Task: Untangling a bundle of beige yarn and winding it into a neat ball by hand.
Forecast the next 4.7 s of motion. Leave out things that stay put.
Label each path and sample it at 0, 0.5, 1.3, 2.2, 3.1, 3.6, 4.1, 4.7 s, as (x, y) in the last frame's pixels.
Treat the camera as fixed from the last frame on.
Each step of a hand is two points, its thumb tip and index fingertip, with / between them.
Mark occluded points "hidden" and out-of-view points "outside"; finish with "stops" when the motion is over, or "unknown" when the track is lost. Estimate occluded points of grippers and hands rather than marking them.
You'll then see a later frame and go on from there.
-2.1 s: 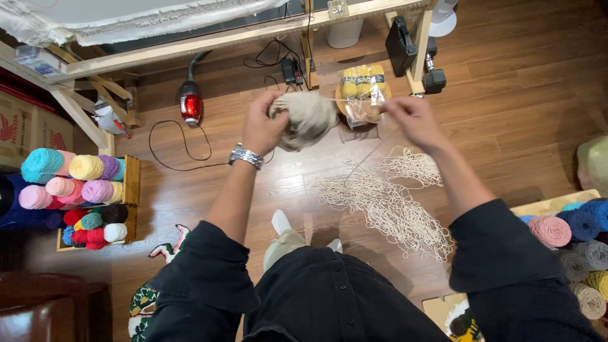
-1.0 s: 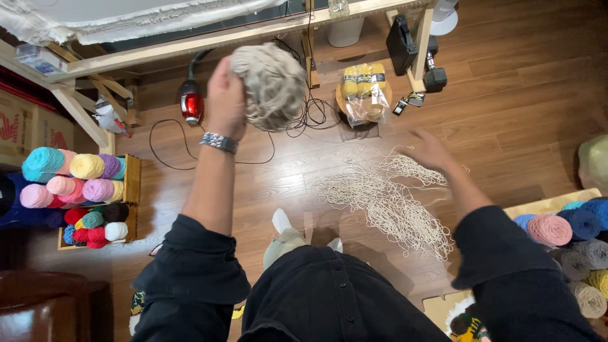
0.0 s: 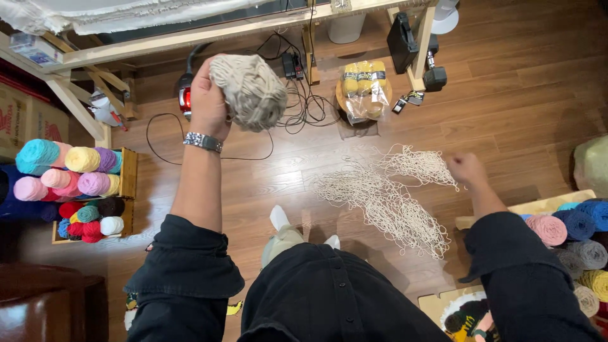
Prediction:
beige yarn bundle: (251, 91) (308, 97) (259, 76) (259, 86) (270, 85) (287, 87) (281, 84) (286, 88)
left hand: (231, 67)/(230, 59) (291, 72)/(298, 65) (242, 52)/(249, 45) (239, 64)/(246, 54) (246, 62)/(257, 54) (268, 60)/(280, 56) (263, 62)/(274, 49) (270, 57)/(281, 51)
right hand: (452, 162)/(451, 171) (355, 107)/(336, 106) (458, 174)/(472, 176) (422, 122)/(413, 124) (392, 103)/(392, 117) (374, 106)/(372, 104) (362, 106)/(363, 120) (380, 115)/(380, 107)

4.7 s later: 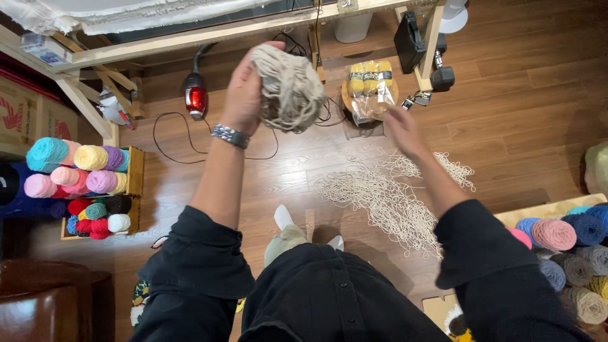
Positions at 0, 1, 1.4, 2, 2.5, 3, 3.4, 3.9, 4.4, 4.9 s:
beige yarn bundle: (288, 88) (245, 87) (297, 89) (260, 89) (244, 102) (266, 113) (182, 104) (285, 137) (225, 112) (286, 149)
left hand: (271, 56)/(283, 51) (222, 62)/(230, 54) (273, 61)/(285, 57) (242, 64)/(250, 60) (226, 82)/(230, 73) (244, 92)/(252, 82) (155, 80)/(163, 73) (264, 103)/(277, 93) (201, 85)/(216, 78) (268, 115)/(282, 109)
right hand: (384, 115)/(384, 106) (478, 137)/(477, 149) (366, 96)/(354, 97) (404, 105)/(407, 117) (407, 122)/(412, 112) (337, 129)/(343, 144) (481, 158)/(482, 176) (280, 180)/(297, 144) (453, 200)/(457, 200) (319, 159)/(310, 149)

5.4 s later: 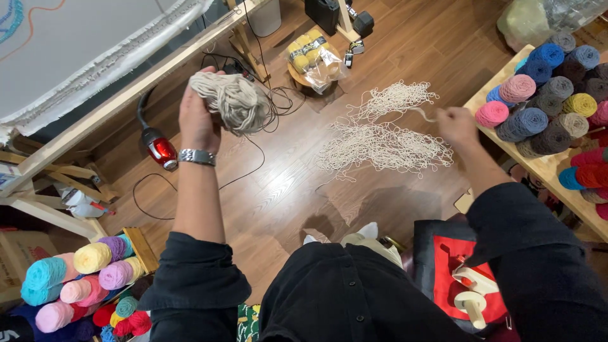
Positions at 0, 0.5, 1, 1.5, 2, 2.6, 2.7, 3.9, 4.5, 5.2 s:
beige yarn bundle: (235, 101) (311, 97) (322, 109) (261, 124) (293, 111) (329, 101) (332, 104) (274, 100) (317, 104) (259, 102)
left hand: (205, 80)/(215, 72) (288, 70)/(300, 69) (305, 82)/(317, 77) (238, 99)/(248, 95) (266, 86)/(273, 79) (326, 118)/(318, 87) (320, 113)/(319, 93) (252, 95)/(254, 79) (298, 98)/(303, 77) (242, 95)/(246, 78)
right hand: (435, 112)/(438, 121) (354, 105)/(329, 113) (340, 111)/(328, 120) (447, 96)/(440, 103) (378, 131)/(389, 107) (326, 123)/(325, 103) (332, 124)/(330, 103) (433, 150)/(434, 153) (357, 98)/(344, 121) (453, 104)/(460, 107)

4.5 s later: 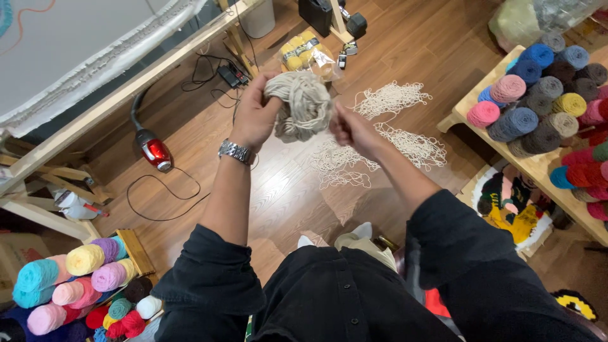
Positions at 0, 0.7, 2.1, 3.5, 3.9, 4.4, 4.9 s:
beige yarn bundle: (301, 105) (243, 103) (285, 97) (279, 111) (273, 107) (196, 113) (289, 103)
left hand: (282, 99)/(286, 78) (227, 95)/(230, 79) (264, 84)/(269, 71) (265, 98)/(269, 87) (259, 103)/(263, 87) (182, 102)/(179, 95) (268, 90)/(264, 73)
right hand: (343, 99)/(330, 122) (441, 105)/(448, 108) (336, 97)/(324, 95) (343, 113)/(334, 101) (291, 148)/(297, 162) (413, 153)/(421, 153) (277, 155)/(276, 139)

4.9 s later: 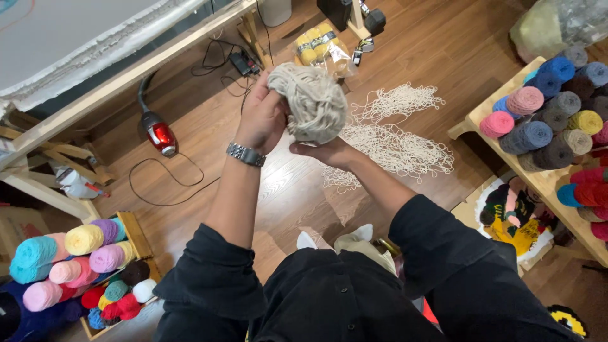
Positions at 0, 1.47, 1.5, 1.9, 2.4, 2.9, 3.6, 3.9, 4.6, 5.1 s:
beige yarn bundle: (312, 103) (318, 108) (318, 108) (259, 102) (307, 106) (262, 97) (302, 113) (262, 105) (295, 89) (283, 97)
left hand: (291, 87)/(288, 69) (296, 98)/(299, 73) (298, 98)/(300, 73) (245, 84)/(252, 77) (291, 88)/(301, 84) (242, 81)/(249, 70) (282, 94)/(291, 84) (240, 84)/(249, 73) (275, 75)/(283, 65) (268, 76)/(276, 75)
right hand: (293, 154)/(292, 137) (313, 172)/(309, 130) (309, 171)/(297, 139) (392, 127)/(393, 131) (365, 108)/(353, 103) (384, 132)/(396, 147) (346, 119)/(360, 132) (407, 133)/(415, 148) (315, 134)/(310, 146) (363, 143)/(370, 116)

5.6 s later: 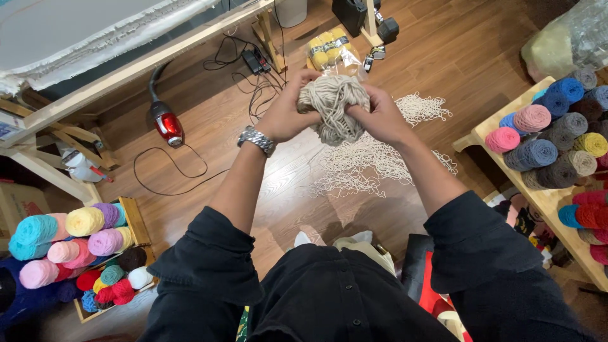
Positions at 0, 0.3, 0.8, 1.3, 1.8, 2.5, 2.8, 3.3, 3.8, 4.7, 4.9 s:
beige yarn bundle: (334, 106) (332, 104) (289, 84) (328, 110) (306, 137) (277, 94) (262, 100) (308, 99) (267, 96) (292, 109) (313, 115)
left hand: (322, 122)/(324, 78) (315, 103)/(328, 79) (266, 84)/(278, 59) (321, 105)/(323, 74) (307, 130)/(315, 103) (276, 99)/(268, 78) (270, 94)/(266, 79) (304, 88)/(305, 76) (261, 80)/(266, 69) (288, 116)/(292, 83) (308, 116)/(318, 82)
right hand: (343, 116)/(338, 97) (341, 120)/(347, 85) (415, 153)/(418, 155) (321, 136)/(323, 108) (369, 80)/(372, 100) (409, 134)/(406, 143) (432, 155)/(436, 156) (320, 163)/(321, 135) (392, 113)/(387, 127) (380, 131)/(394, 108) (335, 155)/(342, 111)

